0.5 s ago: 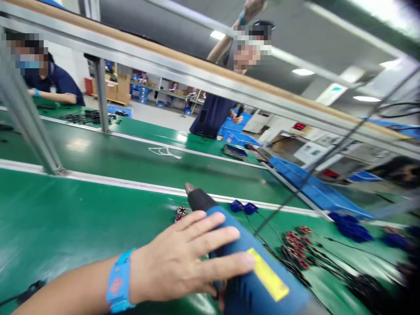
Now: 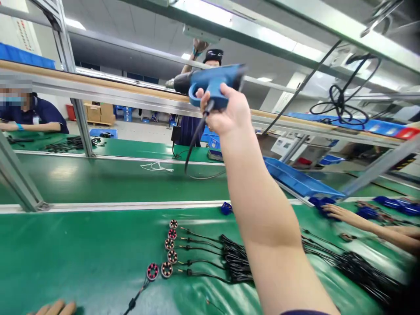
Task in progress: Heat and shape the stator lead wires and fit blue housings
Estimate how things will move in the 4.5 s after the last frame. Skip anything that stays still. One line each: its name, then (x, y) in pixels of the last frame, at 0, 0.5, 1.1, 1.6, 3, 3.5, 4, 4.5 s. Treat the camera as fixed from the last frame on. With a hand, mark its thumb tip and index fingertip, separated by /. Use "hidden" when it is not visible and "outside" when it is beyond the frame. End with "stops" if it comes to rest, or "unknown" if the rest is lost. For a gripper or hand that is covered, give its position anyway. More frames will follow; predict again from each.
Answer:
blue heat gun: (210, 83) (185, 95) hidden hidden hidden hidden hidden hidden
red-wound stator with black cable: (152, 272) (154, 267) (165, 268) (161, 277) (160, 300) stops
copper-wound stator with black cable: (167, 270) (167, 270) (167, 270) (167, 270) (168, 267) (170, 270) (168, 280) (168, 280)
right hand: (221, 77)/(209, 83) (209, 121)/(223, 104) outside (210, 312)/(208, 286) (187, 275)/(181, 264) (191, 283)/(185, 265) (186, 275)/(185, 258) (180, 279)/(176, 251)

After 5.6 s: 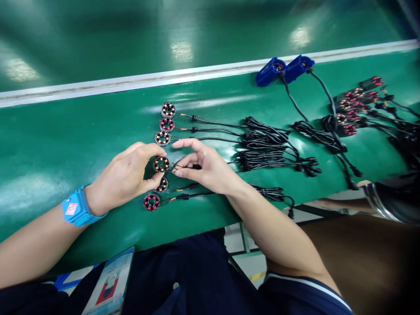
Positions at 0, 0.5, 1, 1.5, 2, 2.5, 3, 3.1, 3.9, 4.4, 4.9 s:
copper-wound stator with black cable: (161, 164) (160, 165) (155, 169) stops
copper-wound stator with black cable: (163, 137) (163, 137) (163, 137) (161, 144) (158, 148) (158, 156) stops
red-wound stator with black cable: (167, 124) (167, 124) (167, 124) (167, 124) (167, 124) (166, 128) (159, 137) (161, 138) (163, 140) stops
copper-wound stator with black cable: (168, 110) (168, 110) (168, 110) (168, 110) (168, 110) (168, 110) (168, 110) (168, 110) (168, 110) (166, 110) (161, 118)
left hand: (160, 171)/(167, 155) (161, 172)/(164, 156) (162, 177)/(161, 160) (164, 151)/(160, 146) (163, 157)/(160, 147) (168, 135)/(167, 129) (167, 146)/(164, 146) (168, 146)/(167, 145) (170, 150)/(165, 146) (169, 120)/(171, 98) (165, 123)/(166, 97)
right hand: (175, 174)/(173, 147) (178, 178)/(173, 141) (182, 182)/(173, 150) (178, 160)/(168, 131) (176, 172)/(173, 133) (186, 139)/(178, 118) (191, 146)/(175, 126) (186, 150)/(176, 125) (184, 137)/(176, 125) (192, 122)/(177, 102) (191, 135)/(175, 126)

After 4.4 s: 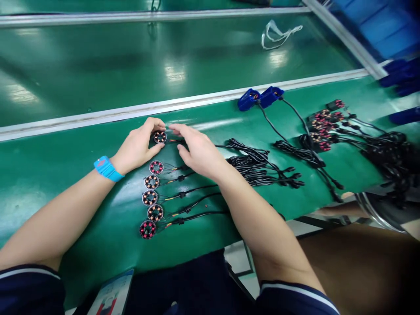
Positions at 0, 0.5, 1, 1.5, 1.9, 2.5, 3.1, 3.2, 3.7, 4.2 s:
copper-wound stator with black cable: (152, 182) (152, 182) (152, 182) (152, 182) (152, 182) hidden hidden hidden hidden (154, 199)
copper-wound stator with black cable: (159, 136) (156, 145) (157, 149) (154, 154) stops
left hand: (163, 145)/(164, 126) (159, 149)/(159, 128) (166, 153)/(160, 149) (160, 165)/(156, 156) (149, 167)/(143, 160) (166, 180)/(156, 179) (163, 219)/(153, 203) (165, 222)/(155, 206) (165, 215)/(155, 205) (162, 201)/(151, 197)
right hand: (183, 146)/(170, 129) (184, 158)/(168, 151) (183, 157)/(168, 132) (197, 133)/(194, 119) (196, 130)/(193, 119) (195, 127)/(193, 119) (193, 125)/(193, 119) (193, 125)/(192, 119) (191, 126)/(194, 120) (206, 119)/(208, 112)

